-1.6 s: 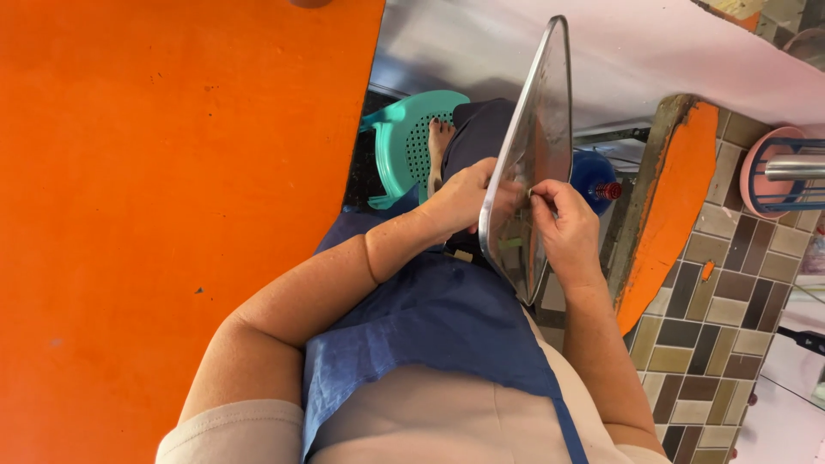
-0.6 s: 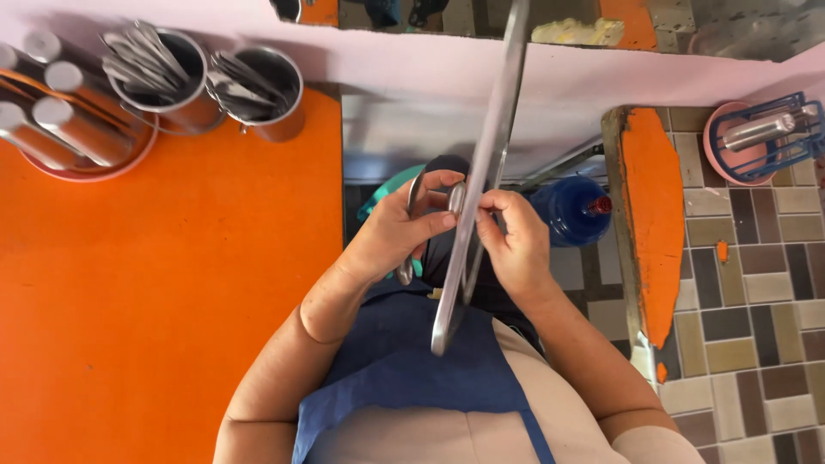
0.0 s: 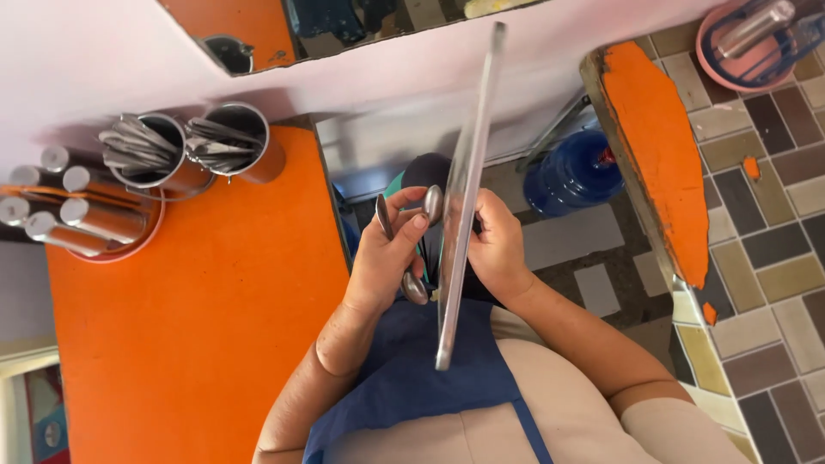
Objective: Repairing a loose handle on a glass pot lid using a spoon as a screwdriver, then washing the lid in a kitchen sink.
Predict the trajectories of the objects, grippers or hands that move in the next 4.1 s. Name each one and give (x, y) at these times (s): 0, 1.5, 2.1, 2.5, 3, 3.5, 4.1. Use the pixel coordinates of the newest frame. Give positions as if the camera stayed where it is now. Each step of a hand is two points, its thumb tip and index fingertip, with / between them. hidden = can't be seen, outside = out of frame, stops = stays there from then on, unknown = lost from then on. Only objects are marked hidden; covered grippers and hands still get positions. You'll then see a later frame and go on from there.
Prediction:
rectangular glass lid with metal knob: (464, 200) (452, 241) (448, 239) (474, 242) (517, 216) (472, 238) (444, 243)
metal spoon: (397, 250) (397, 229) (399, 226) (401, 238) (411, 221) (382, 234) (385, 225)
left hand: (423, 216)/(423, 194) (440, 238)/(436, 210) (442, 236)/(437, 205) (445, 256)/(437, 196) (440, 220)/(437, 201) (415, 234)/(430, 210) (423, 227)/(420, 215)
right hand: (449, 209)/(456, 210) (467, 226)/(465, 223) (461, 225)/(463, 226) (447, 233)/(455, 225) (469, 227)/(475, 218) (447, 236)/(447, 223) (451, 232)/(450, 228)

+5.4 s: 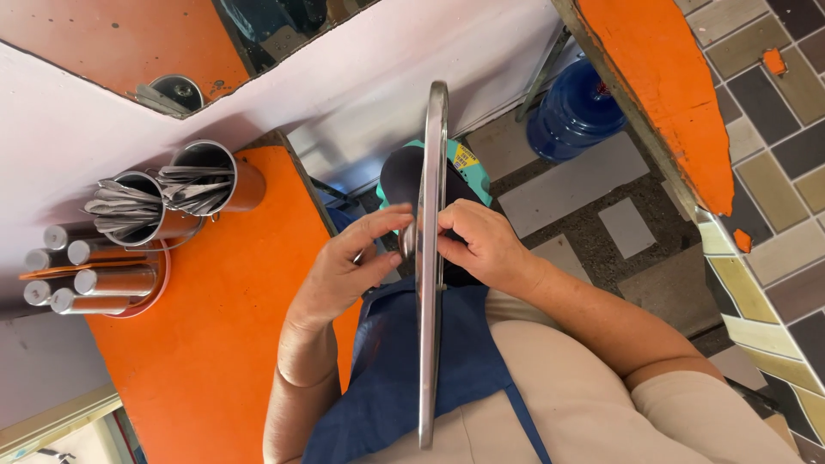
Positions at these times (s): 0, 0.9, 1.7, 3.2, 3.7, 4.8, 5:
rectangular glass lid with metal knob: (431, 251) (432, 245) (446, 245) (522, 140) (491, 171) (440, 206) (431, 220)
metal spoon: (360, 256) (369, 243) (377, 241) (464, 193) (467, 194) (448, 215) (441, 226)
left hand: (401, 255)/(407, 217) (412, 246)/(410, 207) (421, 252)/(417, 208) (469, 205)/(469, 174) (462, 203)/(452, 210) (440, 227)/(447, 219) (436, 232)/(440, 248)
right hand: (430, 238)/(435, 232) (431, 234)/(432, 229) (440, 233)/(446, 232) (551, 230)/(581, 120) (518, 258)/(535, 155) (477, 265)/(428, 163) (443, 261)/(400, 167)

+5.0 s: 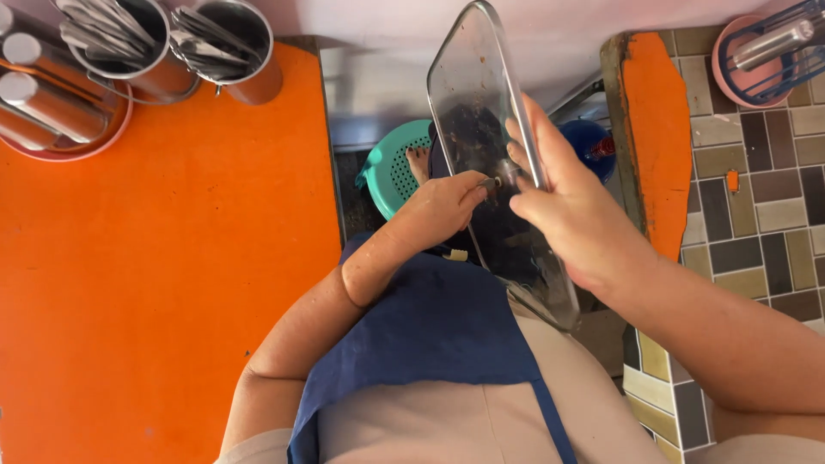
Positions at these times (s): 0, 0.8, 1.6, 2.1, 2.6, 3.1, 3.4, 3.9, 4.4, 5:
rectangular glass lid with metal knob: (500, 168) (484, 167) (497, 175) (515, 160) (498, 167) (492, 165) (484, 166) (484, 169) (487, 163) (483, 162)
metal spoon: (487, 184) (464, 190) (478, 195) (441, 213) (468, 189) (464, 190) (461, 188) (462, 193) (464, 189) (462, 184)
left hand: (481, 188)/(475, 205) (466, 190)/(457, 215) (482, 198)/(467, 212) (438, 228)/(452, 217) (458, 196)/(449, 205) (455, 196)/(447, 211) (451, 190)/(440, 206) (458, 193)/(444, 211) (458, 189)/(441, 204) (451, 185)/(437, 201)
right hand: (521, 201)/(520, 96) (495, 168)/(471, 157) (507, 168)/(481, 173) (522, 162)/(498, 162) (512, 163)/(483, 165) (505, 161)/(475, 163) (495, 162)/(470, 167) stops

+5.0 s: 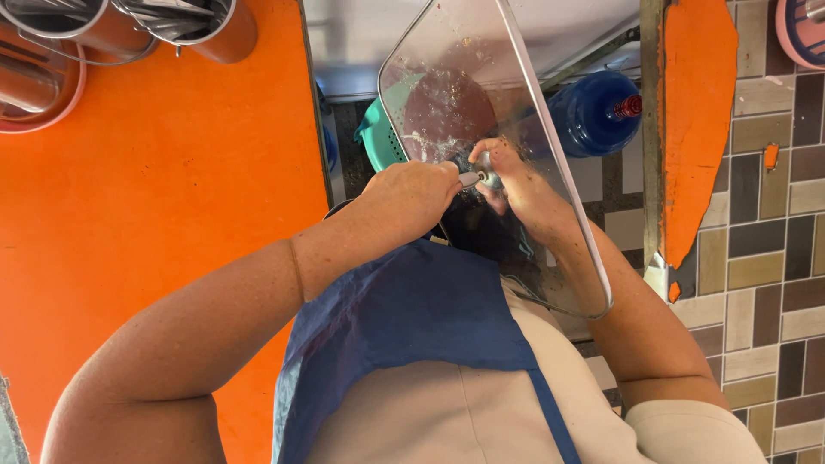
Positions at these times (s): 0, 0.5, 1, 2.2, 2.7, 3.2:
rectangular glass lid with metal knob: (492, 155) (492, 155) (492, 151) hidden hidden (616, 370)
metal spoon: (465, 180) (466, 179) (466, 176) hidden outside outside
left hand: (453, 182)/(437, 197) (447, 182)/(434, 198) (443, 182)/(431, 194) outside outside outside

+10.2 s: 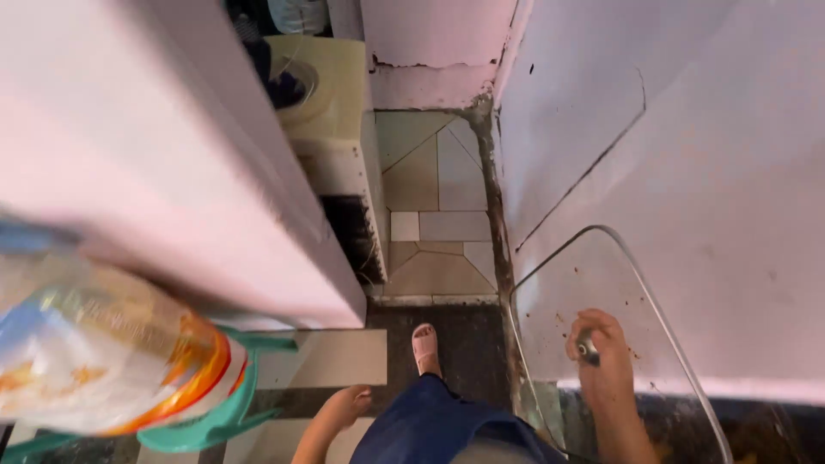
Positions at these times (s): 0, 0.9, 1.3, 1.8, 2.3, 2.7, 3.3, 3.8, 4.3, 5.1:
rectangular glass lid with metal knob: (606, 354) (518, 14) outside outside outside outside outside outside outside outside
left hand: (371, 398)/(376, 391) (389, 76)/(386, 80) (372, 15)/(371, 17) outside outside outside outside outside outside outside
right hand: (594, 333)/(582, 319) (506, 12)/(503, 6) outside outside outside outside outside outside outside outside

